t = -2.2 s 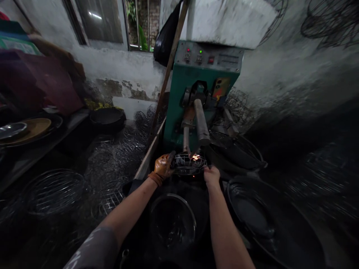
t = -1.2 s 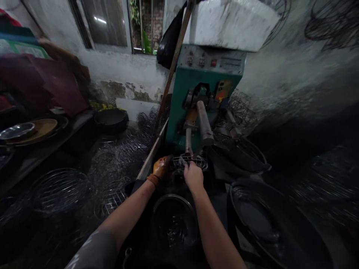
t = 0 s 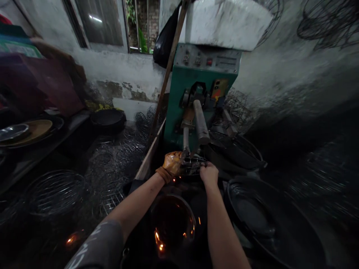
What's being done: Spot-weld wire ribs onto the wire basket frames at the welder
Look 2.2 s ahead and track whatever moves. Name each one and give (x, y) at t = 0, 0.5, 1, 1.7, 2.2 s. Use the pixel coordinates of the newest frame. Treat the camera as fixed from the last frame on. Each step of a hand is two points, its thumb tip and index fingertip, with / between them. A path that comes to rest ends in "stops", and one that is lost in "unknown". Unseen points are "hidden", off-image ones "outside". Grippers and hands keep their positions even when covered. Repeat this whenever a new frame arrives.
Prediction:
left hand: (186, 166)/(186, 154) (172, 170)/(169, 153) unknown
right hand: (203, 164)/(202, 165) (187, 165)/(187, 166) (188, 165)/(188, 165) (196, 164)/(195, 166) (200, 165)/(199, 165)

